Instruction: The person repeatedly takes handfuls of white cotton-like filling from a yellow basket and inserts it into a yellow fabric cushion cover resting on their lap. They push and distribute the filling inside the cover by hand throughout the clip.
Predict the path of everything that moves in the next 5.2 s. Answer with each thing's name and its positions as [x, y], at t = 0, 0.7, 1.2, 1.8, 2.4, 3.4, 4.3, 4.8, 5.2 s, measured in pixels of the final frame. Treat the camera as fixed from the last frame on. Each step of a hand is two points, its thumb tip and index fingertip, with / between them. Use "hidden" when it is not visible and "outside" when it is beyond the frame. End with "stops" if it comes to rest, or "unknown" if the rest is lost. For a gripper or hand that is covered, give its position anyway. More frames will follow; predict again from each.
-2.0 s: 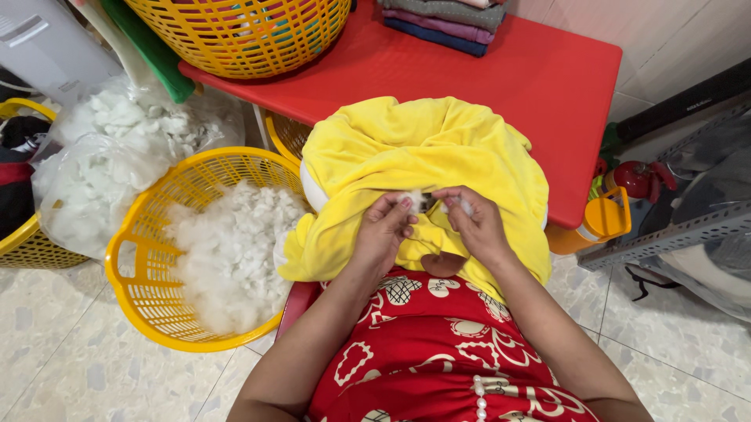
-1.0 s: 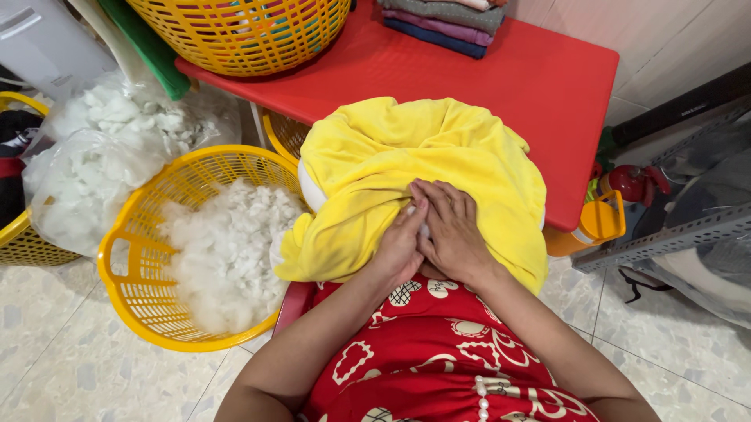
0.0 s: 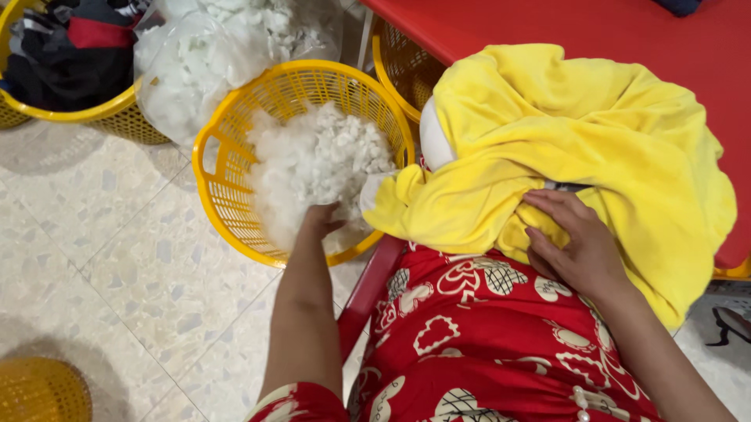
tuft of white filling: hidden hidden hidden [558, 177] [548, 177] [554, 192] [556, 182] [556, 190] [555, 190]
left hand: [335, 190]/[328, 194] [341, 169]/[308, 153] [514, 199]/[525, 191] [542, 194]/[548, 152] [534, 187]/[532, 180] [545, 189]/[550, 177] [543, 183]/[546, 173] [550, 190]/[549, 180] [542, 187]/[542, 181]
right hand: [528, 234]/[526, 199] [558, 218]/[558, 191] [597, 193]/[588, 157] [583, 202]/[582, 165] [561, 195]/[566, 163] [550, 205]/[560, 185] [546, 198]/[555, 176] [545, 207]/[556, 174] [553, 199]/[566, 191]

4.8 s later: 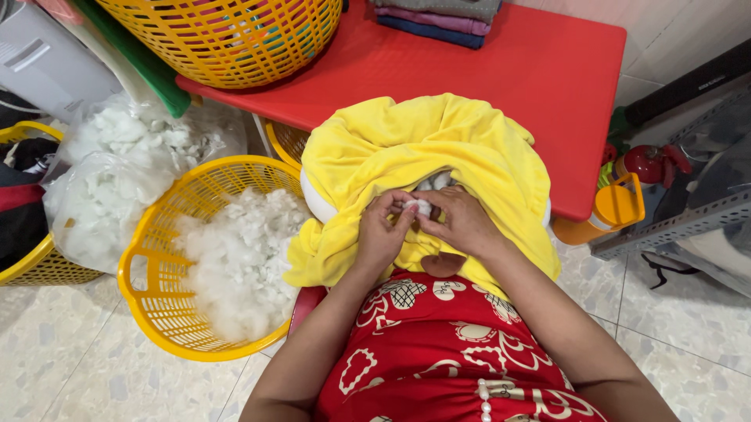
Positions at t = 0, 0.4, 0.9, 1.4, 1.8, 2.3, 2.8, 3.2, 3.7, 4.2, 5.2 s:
yellow plush cushion cover: [425, 179] [425, 179] [425, 179] [425, 179] [425, 179] [425, 179] [425, 179] [423, 189] [426, 200] [428, 195] [424, 181]
tuft of white filling: [419, 207] [418, 207] [415, 207] [415, 208] [415, 209] [415, 191] [396, 219] [248, 215] hidden hidden hidden
left hand: [415, 208]/[412, 201] [409, 208]/[408, 204] [404, 203]/[405, 200] [403, 204]/[403, 201] [400, 203]/[401, 201] [373, 199]/[370, 194] [402, 220]/[401, 201] [258, 210]/[250, 209] [254, 207]/[227, 193] [423, 235]/[423, 207] [382, 208]/[398, 171]
right hand: [417, 223]/[414, 195] [419, 215]/[426, 205] [423, 211]/[430, 204] [425, 212]/[433, 204] [428, 211]/[436, 205] [458, 189]/[462, 186] [407, 232]/[395, 208] [426, 211]/[423, 203] [434, 195]/[426, 188] [434, 188]/[428, 185] [438, 207]/[420, 183]

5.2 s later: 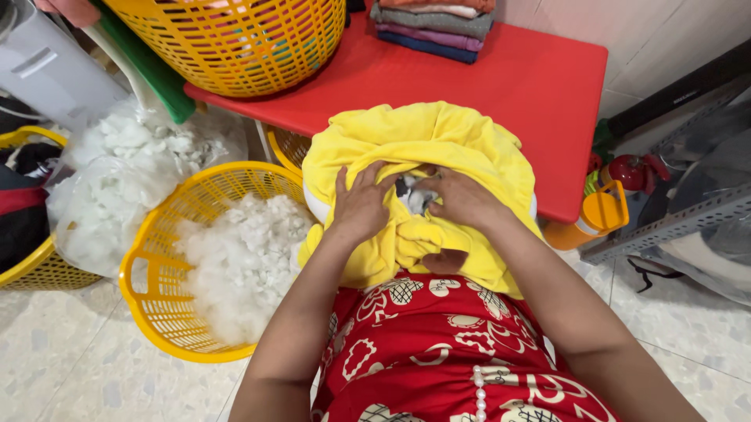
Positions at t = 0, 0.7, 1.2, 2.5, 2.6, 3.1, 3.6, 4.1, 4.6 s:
tuft of white filling: [417, 199] [435, 206] [423, 205] [420, 194] [422, 194] [416, 185] [422, 190] [388, 204] [205, 270]
left hand: [378, 211]/[394, 175] [428, 228]/[415, 212] [402, 208]/[400, 204] [415, 199]/[410, 192] [414, 200]/[410, 196] [392, 188]/[397, 185] [407, 197]/[407, 181] [372, 197]/[376, 183] [218, 263]/[215, 260]
right hand: [432, 210]/[415, 187] [429, 203]/[424, 196] [430, 225]/[415, 185] [432, 208]/[433, 184] [428, 209]/[428, 183] [446, 188]/[444, 184] [442, 198]/[443, 188] [420, 221]/[418, 213] [272, 250]/[272, 240]

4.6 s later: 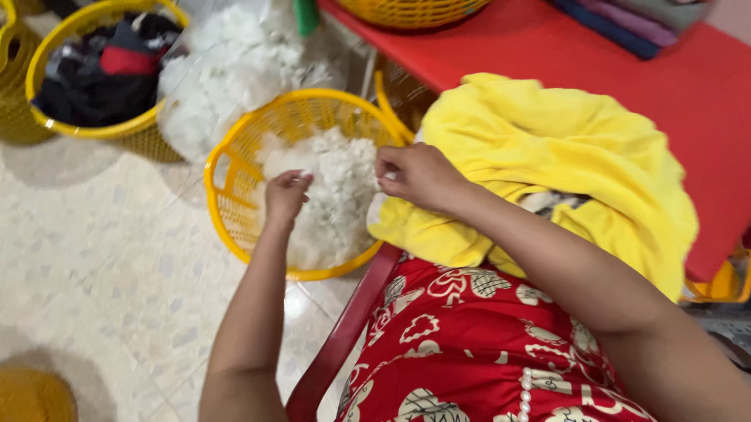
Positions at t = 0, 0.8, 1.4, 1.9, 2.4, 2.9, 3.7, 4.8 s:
tuft of white filling: hidden hidden [539, 195] [541, 199] [543, 188] [554, 199] [541, 183] [547, 193]
left hand: [312, 175]/[308, 170] [395, 181]/[400, 158] [535, 208]/[526, 187] [522, 194]/[525, 187] [547, 193]/[548, 167] [535, 201]/[534, 193] [503, 178]/[502, 167] [516, 197]/[522, 189]
right hand: [383, 184]/[385, 174] [551, 164]/[528, 165] [546, 216]/[552, 184] [561, 213]/[563, 189] [557, 207]/[566, 185] [549, 212]/[563, 184] [572, 194]/[584, 185] [566, 196]/[574, 189]

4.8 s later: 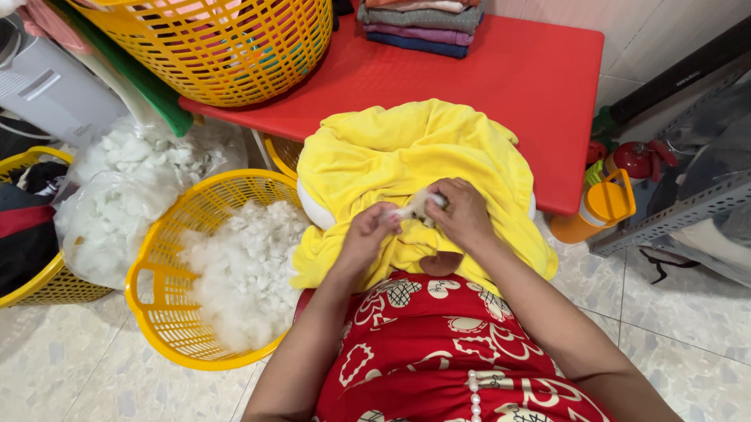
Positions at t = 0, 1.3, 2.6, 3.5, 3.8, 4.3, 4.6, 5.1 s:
tuft of white filling: [415, 205] [406, 213] [382, 219] [401, 212] [400, 209] [405, 214] [368, 205] [233, 272]
left hand: [395, 218]/[398, 209] [413, 215]/[412, 210] [383, 219]/[374, 216] [409, 214]/[407, 211] [411, 209]/[406, 196] [413, 214]/[416, 210] [370, 207]/[373, 203] [243, 261]/[244, 262]
right hand: [428, 202]/[432, 193] [419, 224]/[421, 211] [427, 208]/[436, 205] [421, 221]/[428, 198] [422, 218]/[429, 204] [421, 219]/[423, 208] [425, 211]/[427, 207] [419, 223]/[416, 217]

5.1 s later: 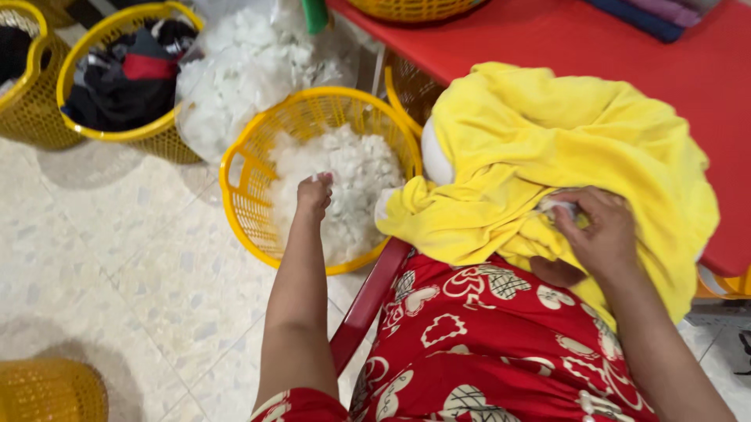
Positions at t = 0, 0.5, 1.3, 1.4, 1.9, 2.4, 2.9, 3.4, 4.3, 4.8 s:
tuft of white filling: [561, 209] [556, 208] [571, 199] [570, 196] [569, 198] [556, 192] [561, 195] [519, 148] [563, 196] [470, 131]
left hand: [332, 172]/[331, 173] [313, 151]/[299, 140] [566, 192]/[569, 180] [554, 186]/[559, 175] [572, 205]/[576, 183] [563, 186]/[560, 183] [552, 192]/[549, 183] [523, 150]/[521, 147] [559, 194]/[555, 189] [469, 136]/[471, 125]
right hand: [554, 209]/[553, 202] [556, 210]/[555, 200] [564, 207]/[576, 193] [567, 203]/[580, 199] [602, 197]/[609, 170] [594, 200]/[600, 167] [556, 213]/[572, 186] [564, 205]/[568, 195] [591, 211]/[600, 171] [564, 207]/[562, 198]

